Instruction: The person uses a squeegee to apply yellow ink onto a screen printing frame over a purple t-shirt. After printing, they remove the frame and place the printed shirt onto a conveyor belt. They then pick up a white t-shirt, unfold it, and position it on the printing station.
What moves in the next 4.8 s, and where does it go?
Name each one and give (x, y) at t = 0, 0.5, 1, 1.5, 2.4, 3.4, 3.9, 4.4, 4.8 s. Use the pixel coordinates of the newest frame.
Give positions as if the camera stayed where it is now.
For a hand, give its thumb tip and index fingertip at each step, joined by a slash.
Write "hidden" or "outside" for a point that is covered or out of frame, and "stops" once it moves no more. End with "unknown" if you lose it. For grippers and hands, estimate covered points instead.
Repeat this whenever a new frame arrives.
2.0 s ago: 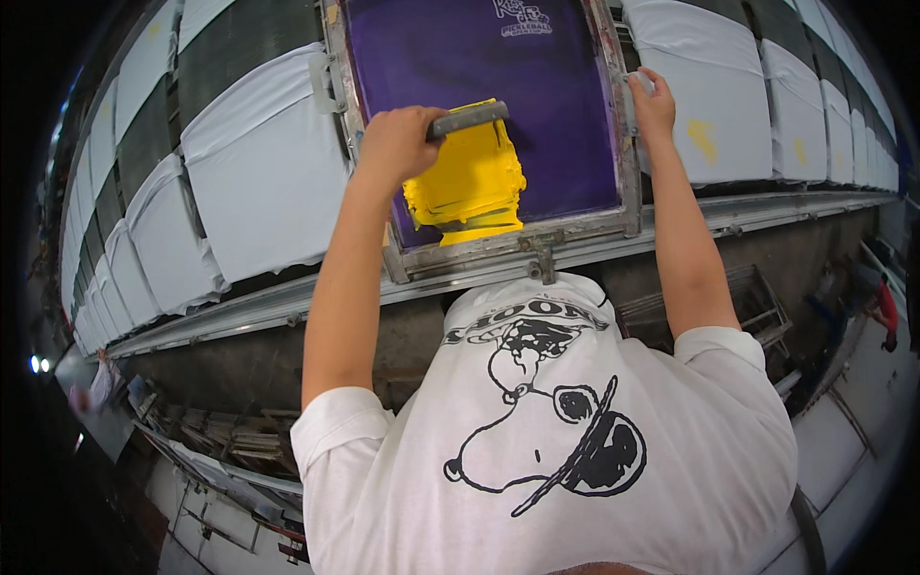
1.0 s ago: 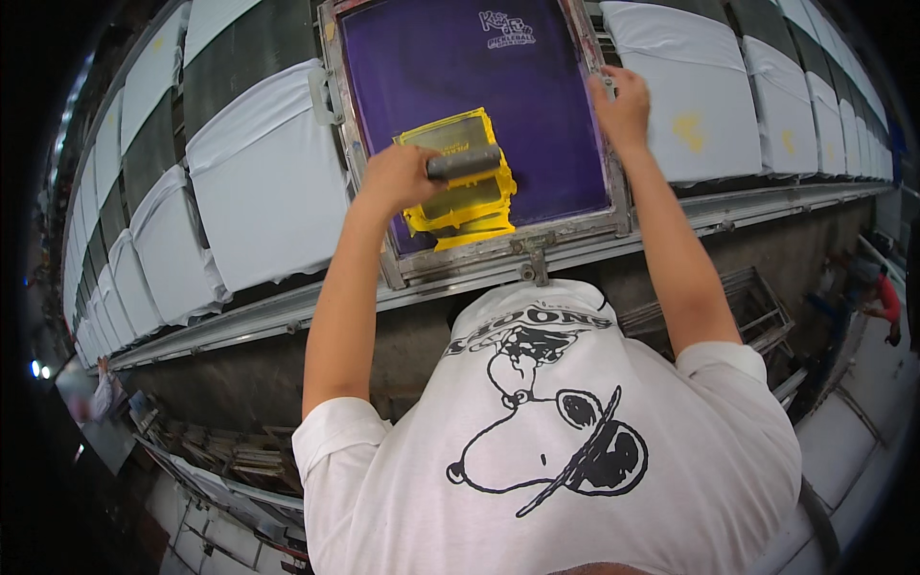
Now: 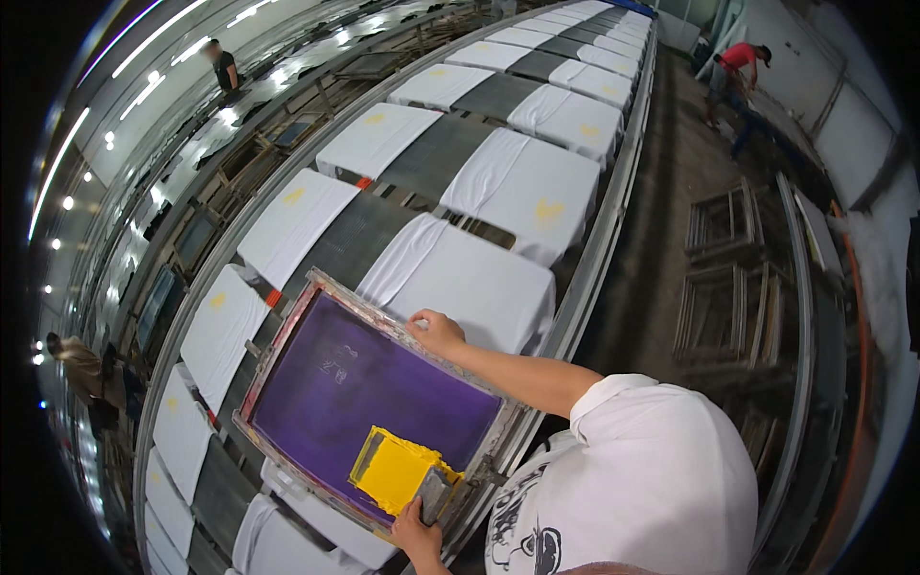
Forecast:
purple screen printing frame: (377, 402) (391, 358) (404, 375) (397, 390) (418, 386) (378, 411) (396, 406) (397, 422) (384, 438)
grey squeegee: (434, 494) (453, 439) (417, 424) (390, 407) (404, 411) (445, 482) (444, 489) (374, 447) (374, 455)
left hand: (433, 530)/(419, 511) (455, 461)/(440, 443) (417, 445)/(410, 433) (386, 422)/(382, 415) (406, 433)/(396, 424) (452, 503)/(435, 488) (442, 512)/(429, 496) (371, 464)/(367, 457) (375, 465)/(369, 459)
right hand: (405, 338)/(412, 334) (431, 279)/(434, 273) (438, 286)/(441, 268) (399, 340)/(396, 317) (442, 287)/(447, 274) (424, 289)/(427, 288) (425, 301)/(430, 289) (427, 317)/(434, 297) (386, 454)/(377, 442)

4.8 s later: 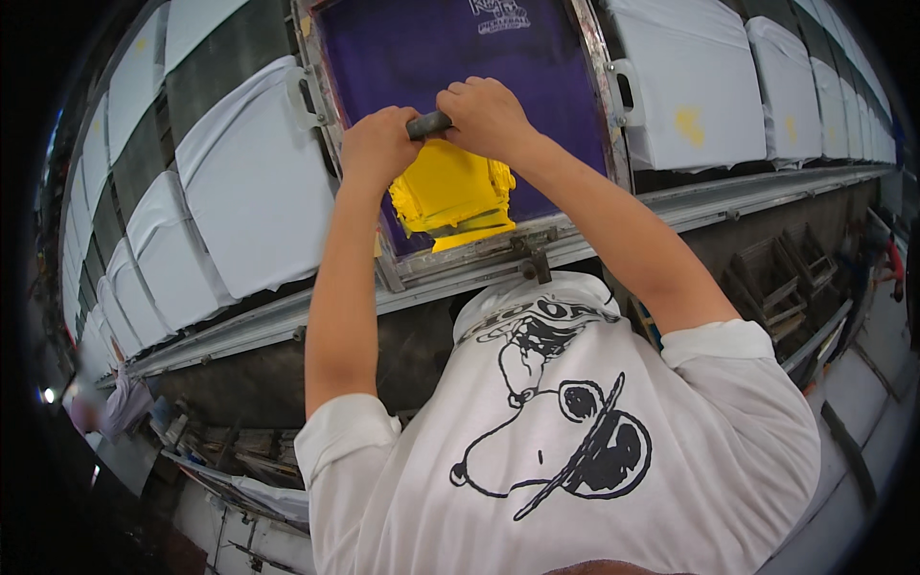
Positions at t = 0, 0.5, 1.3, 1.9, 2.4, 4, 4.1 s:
purple screen printing frame: (463, 118) (469, 120) (462, 95) (467, 87) (461, 80) (455, 98) (453, 99)
grey squeegee: (430, 125) (451, 182) (464, 214) (465, 229) (447, 206) (435, 180) (437, 193)
left hand: (418, 137)/(416, 126) (436, 206)/(433, 187) (436, 267)/(442, 227) (442, 274)/(445, 234) (412, 240)/(418, 220) (394, 216)/(404, 174) (396, 234)/(408, 191)
right hand: (447, 135)/(451, 115) (574, 86)/(591, 76) (647, 35)/(642, 37) (638, 57)/(641, 54) (626, 54)/(641, 43) (624, 44)/(631, 44) (622, 41)/(628, 42)

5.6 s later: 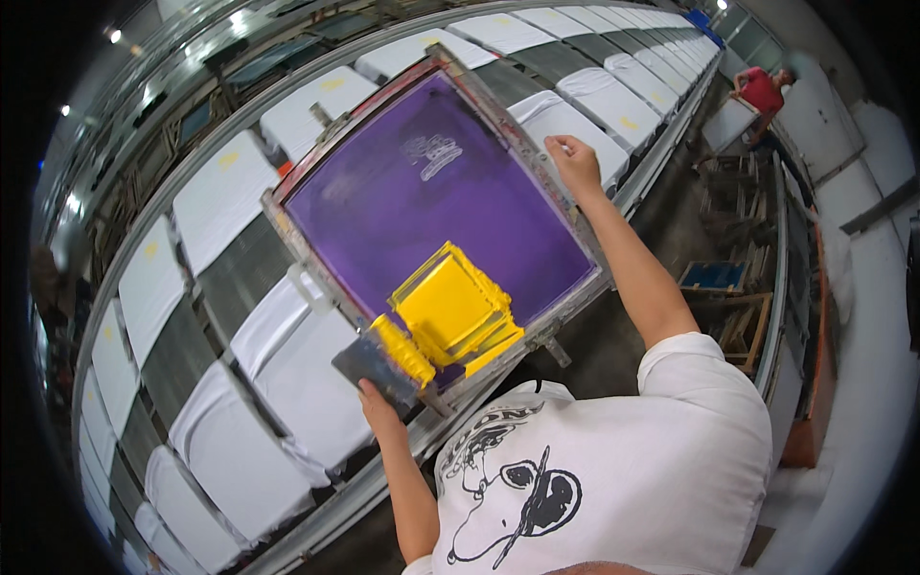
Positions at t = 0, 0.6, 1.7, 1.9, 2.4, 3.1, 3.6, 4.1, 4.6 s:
purple screen printing frame: (438, 223) (454, 246) (462, 236) (459, 241) (465, 257) stops
grey squeegee: (382, 367) (421, 331) (422, 337) (419, 344) (423, 337) stops
white t-shirt: (241, 448) (241, 448) (241, 448) (241, 448) (241, 448) (241, 448) (241, 448) (274, 376) (272, 371)
left hand: (361, 377)/(368, 369) (398, 341)/(413, 332) (412, 352)/(423, 356) (406, 371)/(417, 375) outside (497, 547)/(508, 529) (294, 430)/(300, 432) (260, 374)/(258, 367) (254, 357)/(254, 355)
right hand: (547, 140)/(549, 142) (533, 164)/(534, 167) (570, 178)/(560, 184) (521, 211)/(521, 218) (436, 277)/(431, 292) (444, 360)/(444, 366) (375, 403)/(381, 406) (336, 329)/(332, 316) (337, 318)/(338, 315)

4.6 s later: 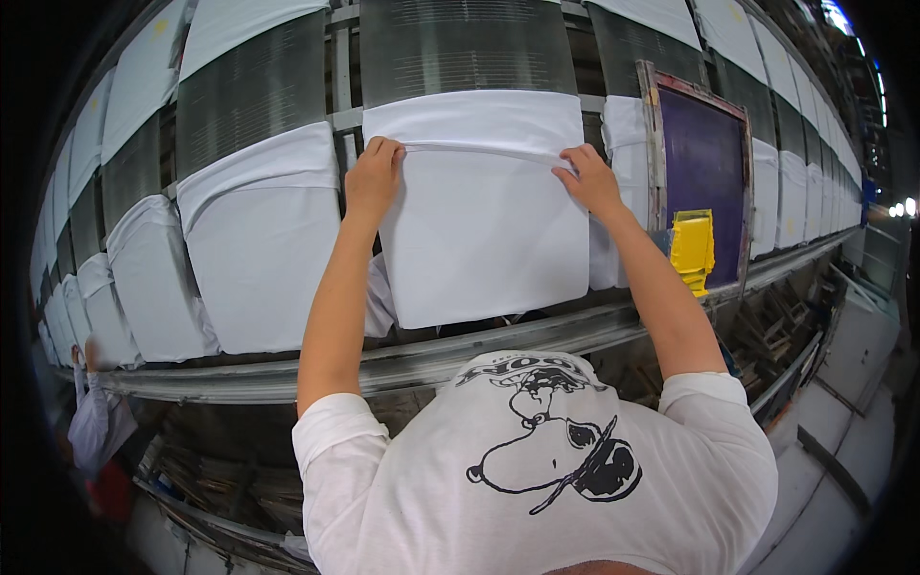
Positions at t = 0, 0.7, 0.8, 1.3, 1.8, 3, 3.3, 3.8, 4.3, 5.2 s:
left hand: (401, 152)/(399, 149) (387, 163)/(391, 155) (384, 157)/(388, 150) (388, 170)/(384, 158) (405, 159)/(404, 149) (364, 178)/(361, 174) (368, 193)/(366, 187) (392, 286)/(387, 282) (261, 269)/(259, 263) (213, 217)/(214, 217)
right hand: (565, 164)/(566, 160) (573, 156)/(572, 153) (572, 155)/(572, 153) (569, 158)/(569, 150) (569, 158)/(571, 152) (559, 167)/(560, 165) (560, 173)/(563, 169) (521, 213)/(521, 207) (360, 233)/(356, 222) (365, 162)/(367, 162)

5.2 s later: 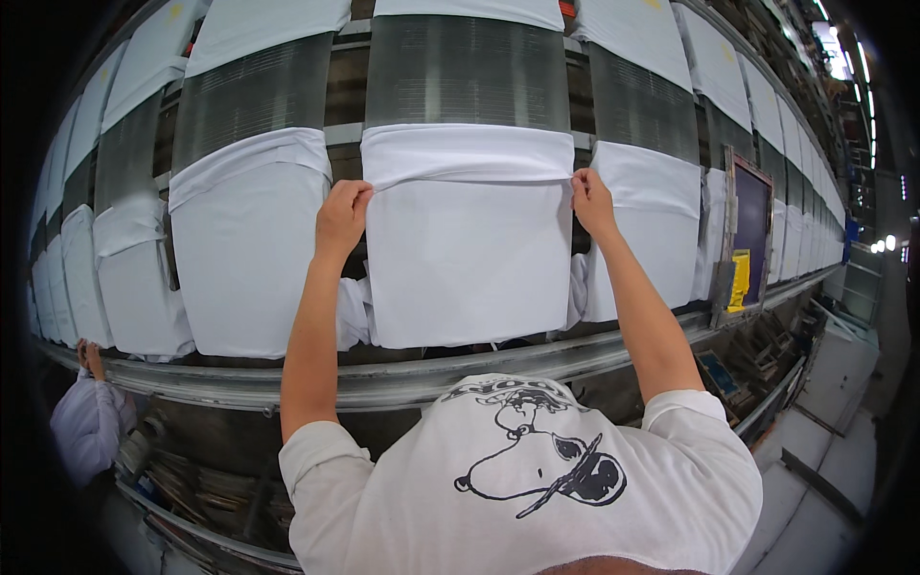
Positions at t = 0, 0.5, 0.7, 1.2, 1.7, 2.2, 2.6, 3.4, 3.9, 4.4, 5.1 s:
white t-shirt: (469, 237) (467, 236) (468, 237) (469, 237) (473, 234) (474, 232) (471, 238) (265, 245) (268, 244) (275, 246) (282, 247)
left hand: (368, 192)/(367, 192) (371, 192)/(369, 188) (368, 187)/(365, 182) (366, 202)/(365, 193) (363, 197)/(362, 186) (388, 199)/(367, 187) (382, 269)/(378, 267) (194, 259)/(193, 255) (191, 208)/(191, 198) (188, 218)/(190, 208) (190, 229)/(192, 226)
right hand: (575, 180)/(573, 181) (569, 183)/(569, 174) (574, 182)/(574, 175) (573, 194)/(575, 190) (571, 199)/(572, 198) (572, 197)/(572, 193) (568, 233)/(572, 220) (350, 217)/(353, 210) (341, 167)/(346, 161) (354, 193)/(358, 190) (353, 217)/(353, 212)

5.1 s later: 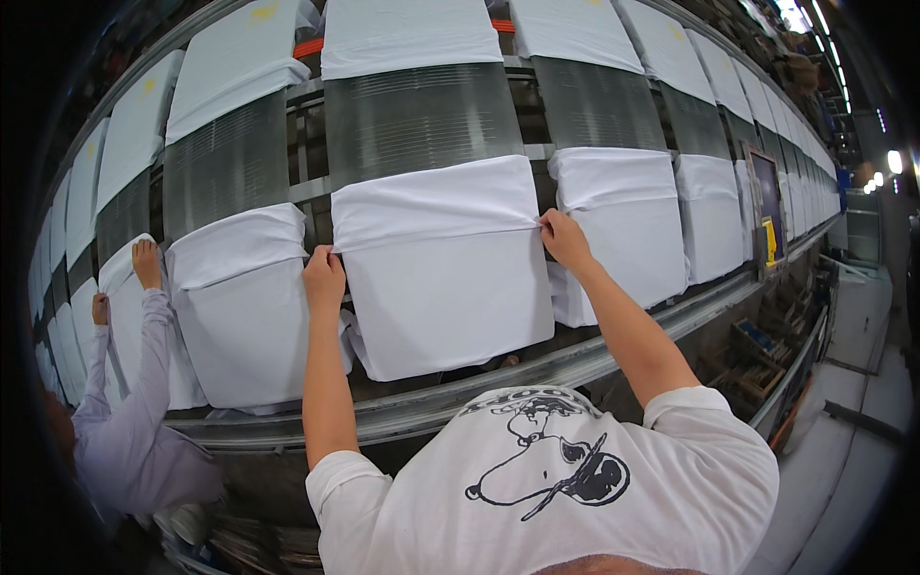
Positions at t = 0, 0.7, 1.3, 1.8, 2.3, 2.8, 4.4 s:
white t-shirt: (443, 267) (440, 265) (622, 231) stops
left hand: (330, 253)/(330, 249) (337, 198)/(334, 189) (330, 185)/(327, 187) (472, 328)/(469, 326) (498, 369)/(491, 366) (535, 423)/(528, 422) (382, 469)/(382, 465)
right hand: (545, 226)/(544, 222) (545, 276)/(545, 267) (585, 309)/(583, 289) outside outside (748, 555)/(753, 559) (419, 482)/(418, 472)

